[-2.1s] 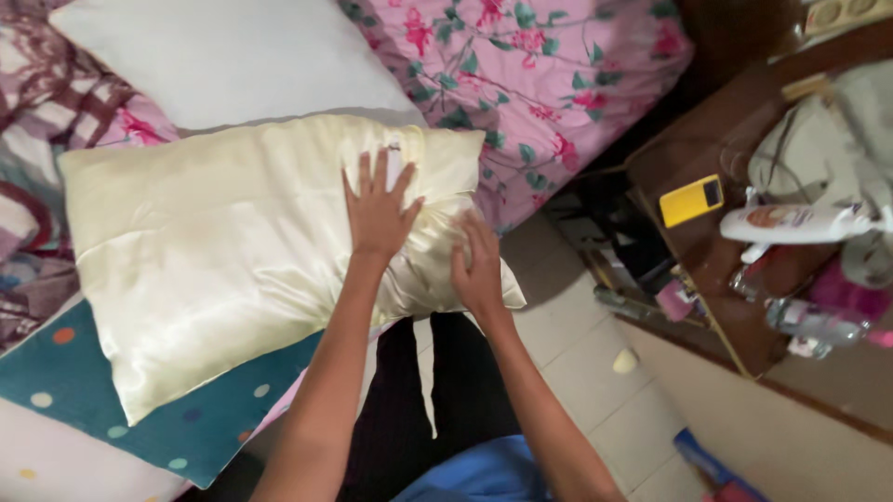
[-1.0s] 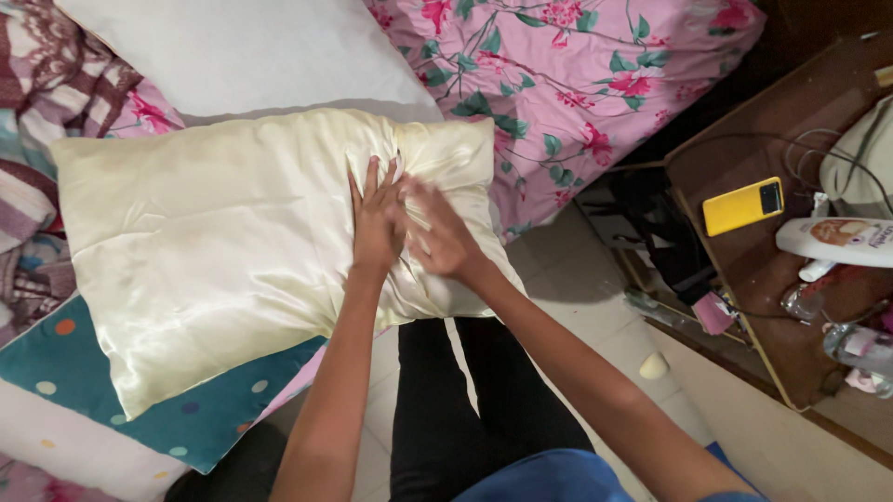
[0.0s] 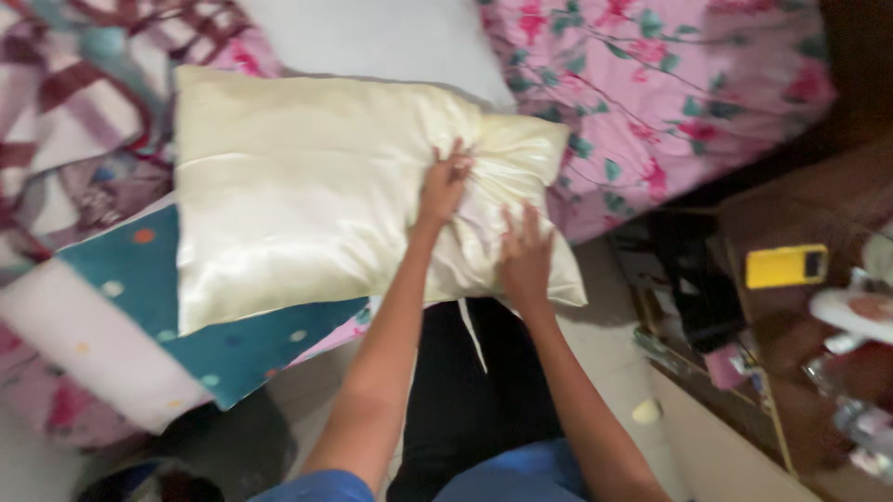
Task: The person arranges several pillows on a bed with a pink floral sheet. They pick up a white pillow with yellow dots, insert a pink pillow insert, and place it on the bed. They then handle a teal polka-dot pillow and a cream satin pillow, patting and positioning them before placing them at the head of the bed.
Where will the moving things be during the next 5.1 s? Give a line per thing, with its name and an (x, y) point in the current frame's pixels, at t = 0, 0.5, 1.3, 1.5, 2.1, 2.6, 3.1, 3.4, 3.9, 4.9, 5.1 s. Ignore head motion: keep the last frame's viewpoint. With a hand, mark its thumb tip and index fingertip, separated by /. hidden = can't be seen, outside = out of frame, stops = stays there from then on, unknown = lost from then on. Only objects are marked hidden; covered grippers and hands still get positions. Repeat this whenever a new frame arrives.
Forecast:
cream satin pillow: (360, 198) (259, 220) (233, 211) (253, 216) (312, 205) (339, 205) (183, 84) (304, 154) (224, 159) (332, 140) (339, 160)
left hand: (470, 160)/(475, 158) (184, 286)/(162, 253) (140, 171)/(131, 149) (169, 154)/(135, 126) (309, 136)/(307, 98) (186, 107)/(174, 134) outside (122, 270)/(120, 248) (167, 224)/(130, 197) (194, 107)/(151, 81) (337, 117)/(325, 77)
right hand: (505, 237)/(511, 211) (272, 239)/(272, 199) (271, 249)/(272, 209) (280, 245)/(281, 208) (330, 134)/(335, 98) (491, 148)/(503, 151) (526, 121)/(567, 75) (497, 206)/(514, 193) (302, 69)/(336, 24) (551, 107)/(580, 85) (381, 147)/(374, 111)

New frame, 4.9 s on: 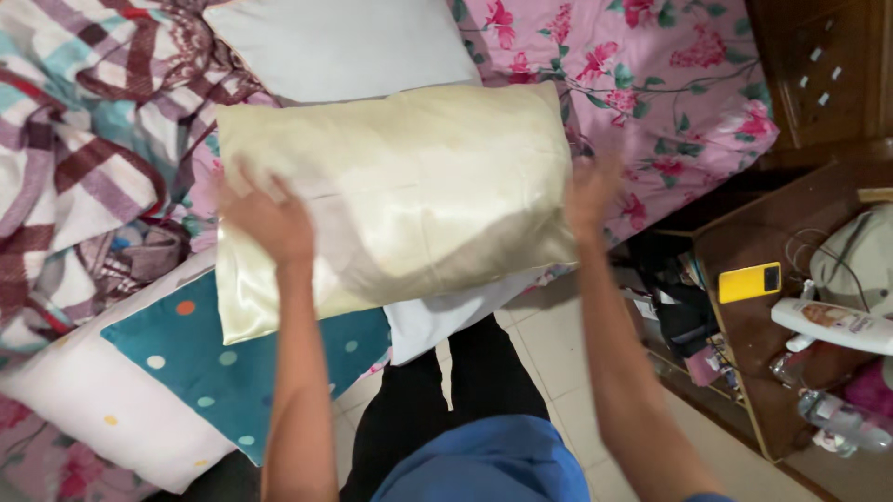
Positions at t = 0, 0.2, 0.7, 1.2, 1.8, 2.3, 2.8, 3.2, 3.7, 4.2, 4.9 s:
cream satin pillow: (398, 198) (400, 214) (385, 194) (385, 196) (388, 205) (397, 209) (409, 209) (397, 223) (350, 233) (358, 212) (369, 225)
left hand: (274, 173)/(238, 152) (397, 176)/(388, 142) (286, 79)/(262, 43) (355, 172)/(338, 143) (340, 201)/(314, 167) (365, 215)/(354, 181) (429, 203)/(423, 168) (391, 222)/(384, 185) (240, 274)/(208, 248) (183, 357)/(125, 318) (225, 291)/(173, 299)
right hand: (582, 160)/(606, 141) (429, 198)/(425, 167) (501, 66)/(518, 23) (418, 158)/(427, 127) (433, 193)/(442, 157) (484, 211)/(500, 181) (519, 200)/(537, 175) (444, 216)/(454, 182) (241, 272)/(239, 234) (435, 126)/(473, 112) (559, 189)/(587, 184)

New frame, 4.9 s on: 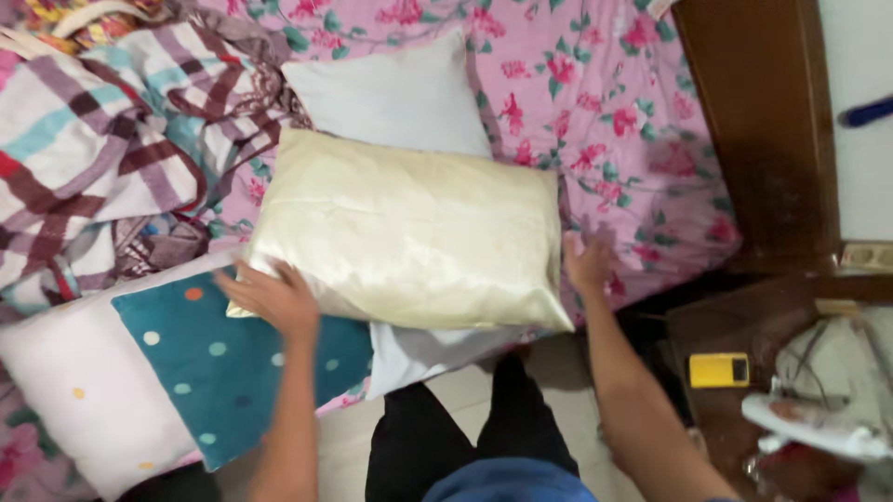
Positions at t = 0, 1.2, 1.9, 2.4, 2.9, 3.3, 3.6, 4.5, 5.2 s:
cream satin pillow: (412, 230) (484, 103) outside outside outside outside outside outside outside
left hand: (280, 264)/(236, 261) (477, 103)/(440, 49) outside outside outside outside outside outside outside
right hand: (567, 235)/(590, 236) (571, 113)/(558, 104) outside outside outside outside outside outside (634, 19)/(622, 18)

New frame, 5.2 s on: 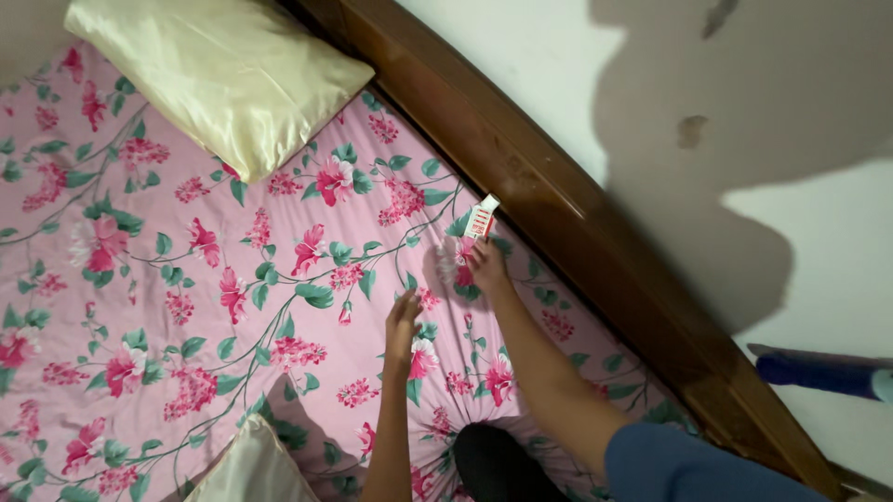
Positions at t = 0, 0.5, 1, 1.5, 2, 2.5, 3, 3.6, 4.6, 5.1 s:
white pillow: (254, 471) (254, 471) (254, 471) (254, 471) (254, 471) (254, 471) (254, 471) (254, 471) (321, 400) (314, 407)
small white and red box: (480, 220) (480, 220) (495, 240) (555, 395) outside outside outside outside outside hidden
left hand: (413, 303)/(414, 293) (425, 316)/(432, 306) (421, 318)/(428, 308) (497, 378)/(483, 340) outside outside outside outside outside outside/(194, 501)
right hand: (492, 241)/(480, 240) (494, 253)/(485, 250) (487, 250)/(485, 250) (555, 401)/(556, 394) outside outside outside outside (252, 415)/(254, 393) (306, 402)/(300, 375)

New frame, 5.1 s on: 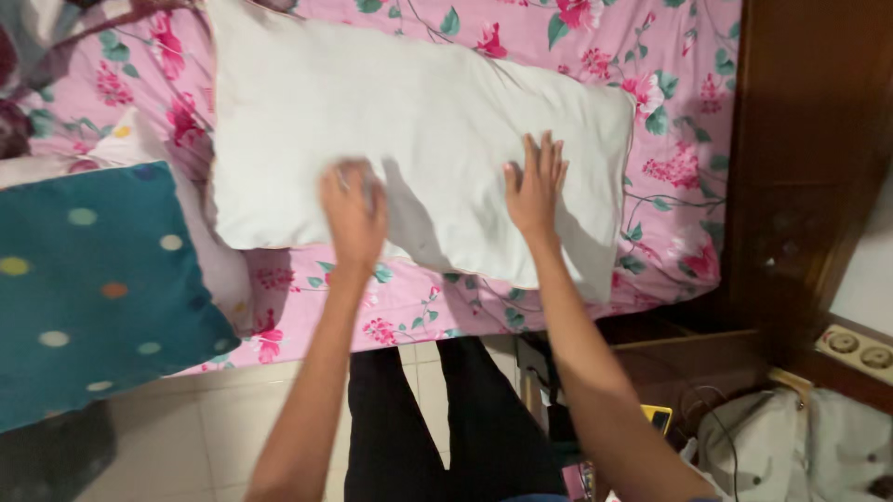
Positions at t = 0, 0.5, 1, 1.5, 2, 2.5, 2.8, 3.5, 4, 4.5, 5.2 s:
white pillow: (419, 153) (437, 150) (446, 152) (441, 155) (446, 165) (448, 152) (452, 156) (446, 174) (416, 162) (398, 140) (420, 159)
left hand: (378, 187)/(366, 164) (405, 144)/(385, 103) (425, 131)/(408, 88) (440, 131)/(429, 92) (441, 127)/(431, 89) (406, 84)/(387, 55) (321, 148)/(286, 124) (317, 188)/(289, 159) (260, 231)/(229, 215) (259, 241)/(236, 222) (258, 237)/(230, 218)
right hand: (506, 167)/(528, 135) (533, 156)/(556, 126) (526, 155)/(544, 122) (499, 149)/(514, 114) (499, 149)/(513, 115) (574, 124)/(590, 98) (621, 152)/(644, 137) (435, 319)/(428, 312) (313, 296)/(300, 286) (240, 142)/(231, 108) (290, 321)/(269, 302)

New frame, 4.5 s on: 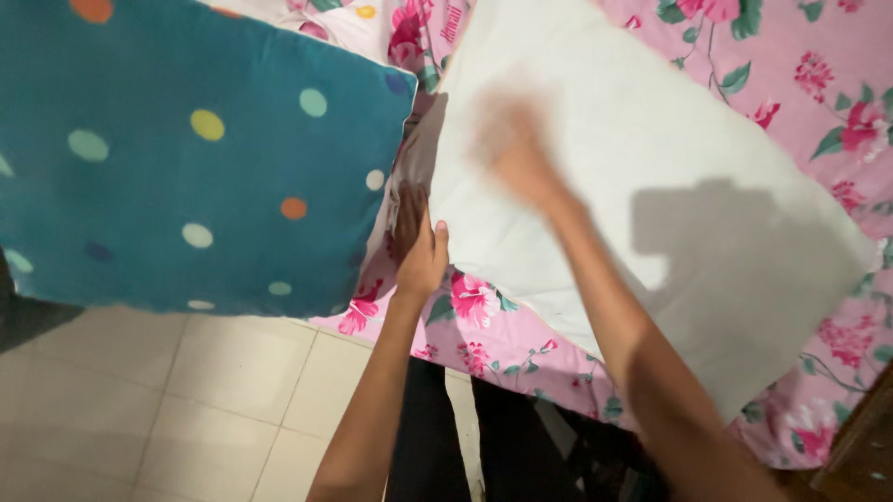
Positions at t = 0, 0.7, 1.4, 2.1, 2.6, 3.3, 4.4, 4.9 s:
white pillow: (635, 195) (627, 212) (670, 244) (758, 282) (766, 277) (672, 213) (764, 199) (744, 196)
left hand: (440, 230)/(422, 199) (440, 225)/(420, 192) (741, 246)/(751, 202) (757, 270)/(795, 230) (732, 360)/(756, 344) (567, 94)/(555, 68) (672, 201)/(677, 151) (611, 153)/(618, 104)
right hand: (492, 130)/(506, 92) (471, 347)/(454, 315) (780, 378)/(826, 376) (838, 447)/(860, 445) (832, 391)/(869, 381) (837, 267)/(836, 270) (729, 222)/(764, 187) (711, 114)/(757, 76)

